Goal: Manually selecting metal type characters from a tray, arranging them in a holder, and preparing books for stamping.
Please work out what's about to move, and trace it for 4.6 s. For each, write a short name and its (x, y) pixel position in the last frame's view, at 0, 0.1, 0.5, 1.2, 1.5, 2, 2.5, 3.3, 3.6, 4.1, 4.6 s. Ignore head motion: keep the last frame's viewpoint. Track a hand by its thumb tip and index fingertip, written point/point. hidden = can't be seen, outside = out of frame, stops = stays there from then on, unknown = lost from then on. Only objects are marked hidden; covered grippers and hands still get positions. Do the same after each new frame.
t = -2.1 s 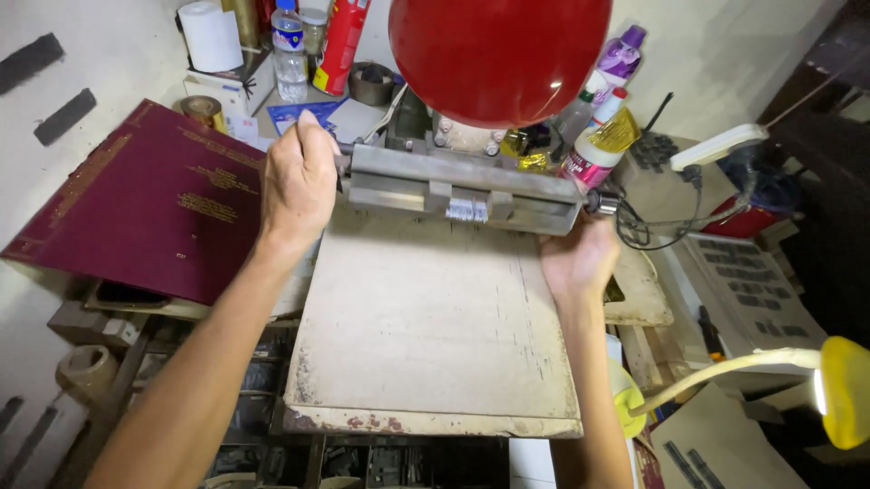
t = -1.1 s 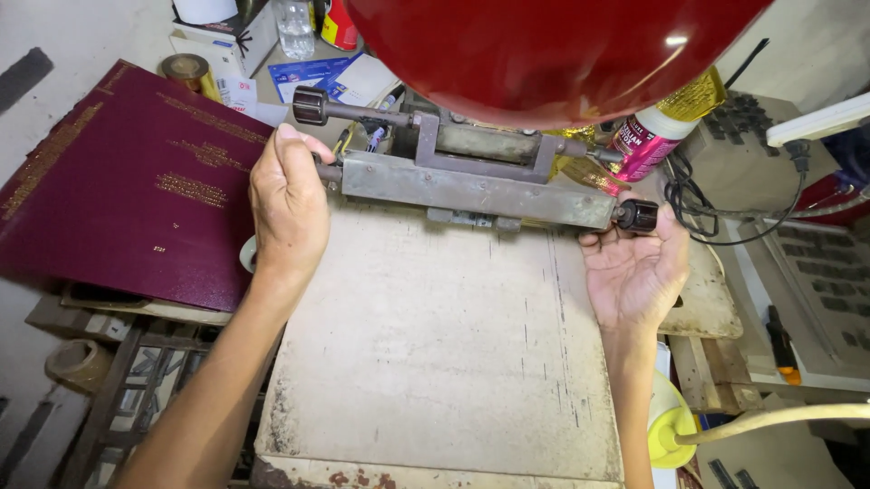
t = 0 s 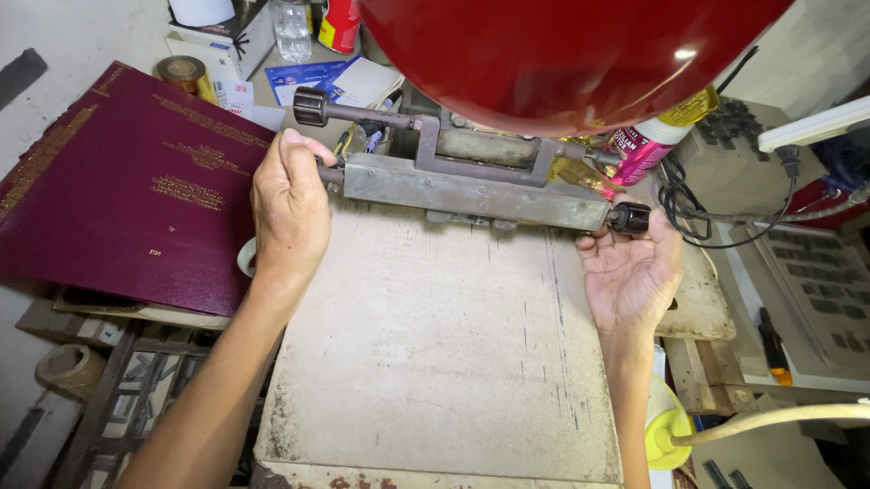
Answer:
metal type holder with black knobs: (473, 194) (473, 194) (474, 195) (474, 195) (480, 197) (496, 160) stops
left hand: (287, 138)/(325, 163) (288, 136)/(325, 161) (287, 137)/(324, 160) (290, 140)/(321, 163) (285, 125)/(322, 166) (270, 32)/(311, 100) (367, 312)/(404, 327) (383, 348)/(412, 350) (382, 352)/(412, 352) (381, 357)/(414, 350) (379, 362)/(415, 355)
right hand: (665, 213)/(627, 201) (663, 212)/(629, 200) (664, 212)/(625, 203) (666, 211)/(626, 206) (686, 205)/(638, 200) (723, 160)/(689, 146) (604, 256)/(594, 239) (540, 216)/(529, 208) (538, 213)/(529, 205) (555, 224)/(532, 204) (554, 226)/(533, 202)

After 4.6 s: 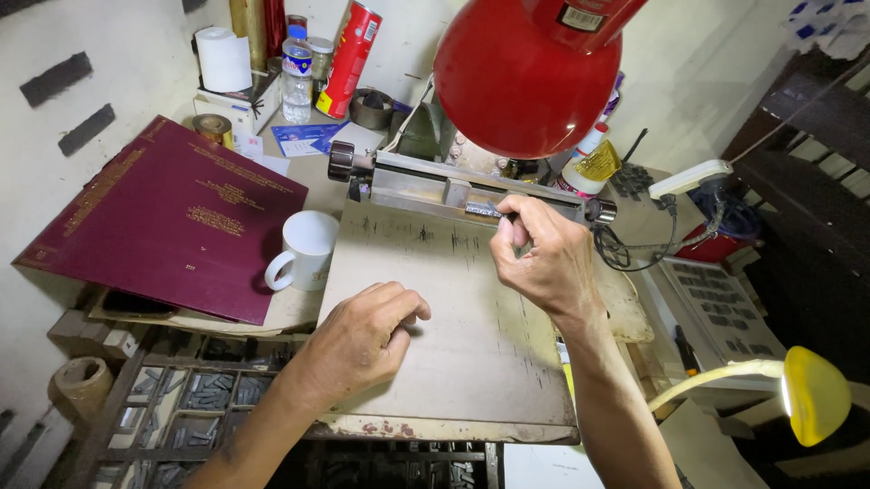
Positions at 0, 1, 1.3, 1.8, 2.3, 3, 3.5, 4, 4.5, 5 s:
thin metal type piece: hidden (535, 234) (529, 291) (512, 410) outside hidden hidden hidden hidden hidden
left hand: (394, 329)/(421, 322) (401, 327)/(418, 328) (407, 322)/(427, 315) (500, 457)/(510, 433) outside outside outside unknown
right hand: (514, 226)/(500, 209) (549, 241)/(545, 241) (548, 293)/(543, 294) (533, 413)/(516, 412) outside outside outside outside outside outside

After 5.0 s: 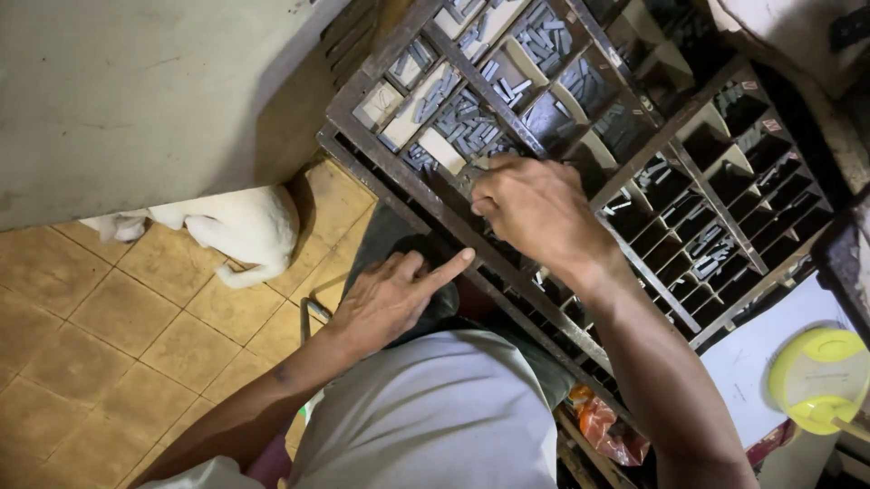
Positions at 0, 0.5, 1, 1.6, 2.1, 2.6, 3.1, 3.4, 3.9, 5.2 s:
thin metal type piece: hidden hidden hidden hidden hidden hidden (532, 258) (554, 288) (573, 304) outside
left hand: (424, 283)/(468, 257) (426, 285)/(467, 257) (424, 284)/(467, 254) (418, 277)/(466, 249) (419, 278)/(466, 256) (435, 278)/(460, 246) (520, 276)/(543, 255) (542, 302)/(572, 286) (559, 327)/(597, 320) outside
right hand: (479, 202)/(488, 216) (536, 208)/(508, 195) (530, 201)/(522, 187) (516, 237)/(471, 197) (542, 227)/(511, 215) (484, 212)/(476, 213) (525, 260)/(531, 257) (548, 283)/(556, 283) (558, 294)/(567, 296) outside

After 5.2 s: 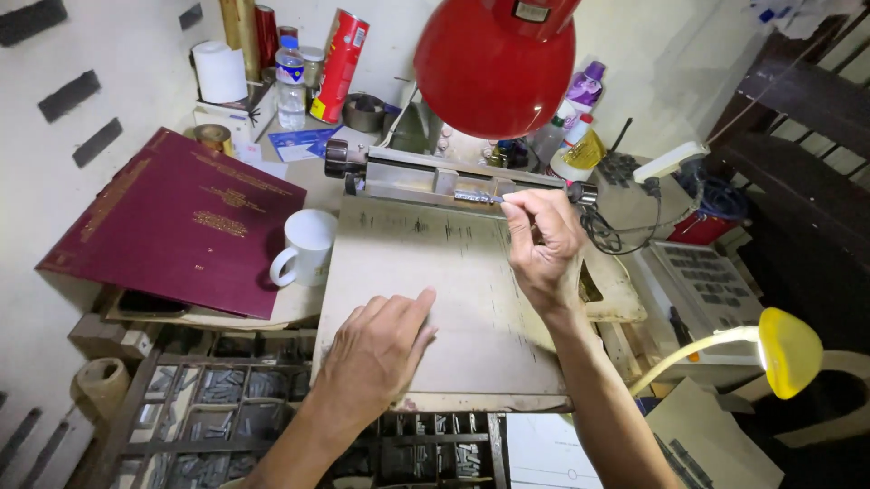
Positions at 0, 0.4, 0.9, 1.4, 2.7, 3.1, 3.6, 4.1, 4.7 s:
left hand: (430, 336)/(433, 292) (432, 337)/(434, 304) (434, 337)/(433, 310) (434, 337)/(432, 310) (435, 334)/(436, 307) (435, 337)/(435, 310) (433, 334)/(431, 311) stops
right hand: (510, 205)/(508, 201) (507, 205)/(505, 200) (501, 205)/(500, 199) (520, 206)/(519, 189) (521, 224)/(521, 205) (605, 190)/(597, 180) (525, 212)/(525, 193) (492, 203)/(483, 191) (494, 202)/(487, 197)

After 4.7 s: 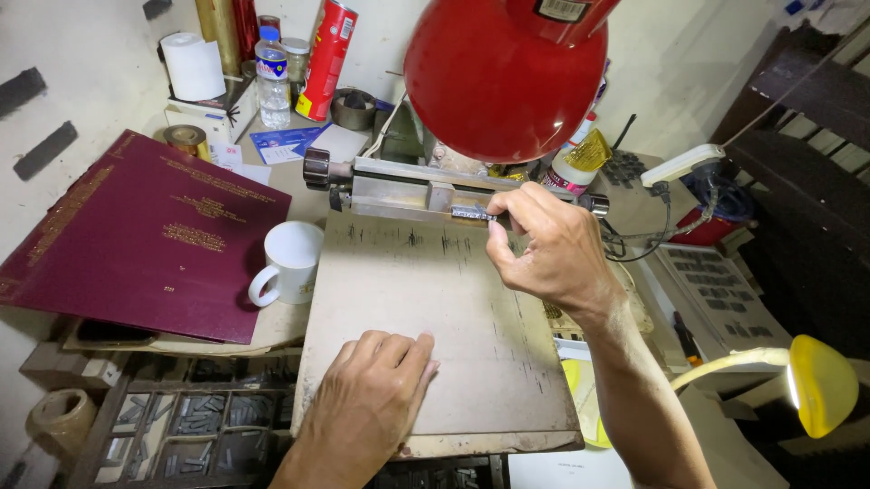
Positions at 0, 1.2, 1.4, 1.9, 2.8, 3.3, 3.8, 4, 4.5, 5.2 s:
thin metal type piece: hidden hidden hidden hidden hidden hidden (501, 213) (521, 236) (580, 298) hidden
right hand: (500, 223)/(492, 218) (501, 222)/(498, 217) (500, 224)/(498, 217) (504, 229)/(497, 213) (502, 222)/(497, 215) (504, 218)/(497, 215) (523, 216)/(510, 216) (537, 241)/(534, 239) (595, 302)/(592, 296) (563, 308)/(557, 293)

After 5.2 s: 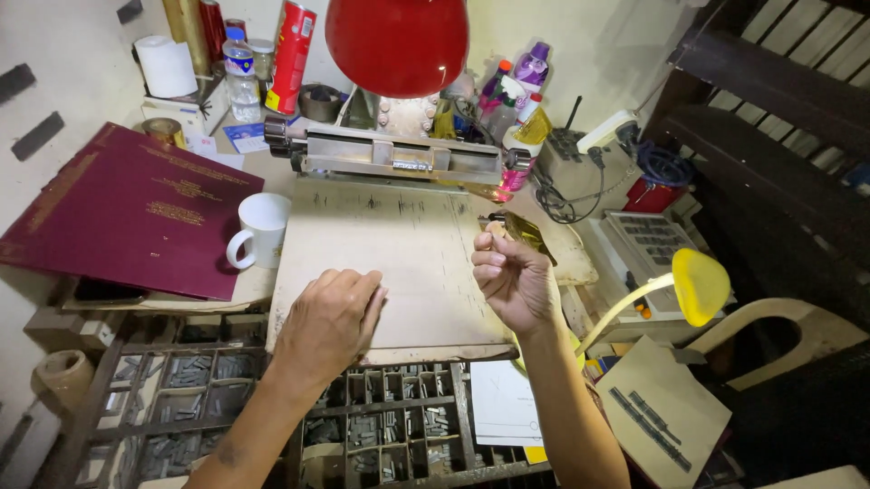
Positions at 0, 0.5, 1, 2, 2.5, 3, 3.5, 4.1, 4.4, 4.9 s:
left hand: (381, 294)/(378, 293) (382, 296)/(378, 292) (405, 324)/(406, 306) outside outside outside outside outside outside outside
right hand: (496, 240)/(490, 229) (489, 244)/(488, 229) (440, 302)/(443, 284) (250, 469)/(244, 472) (226, 461)/(219, 463) outside (195, 479)/(200, 478) (151, 449)/(160, 475) (195, 462)/(184, 458) (190, 479)/(207, 478)

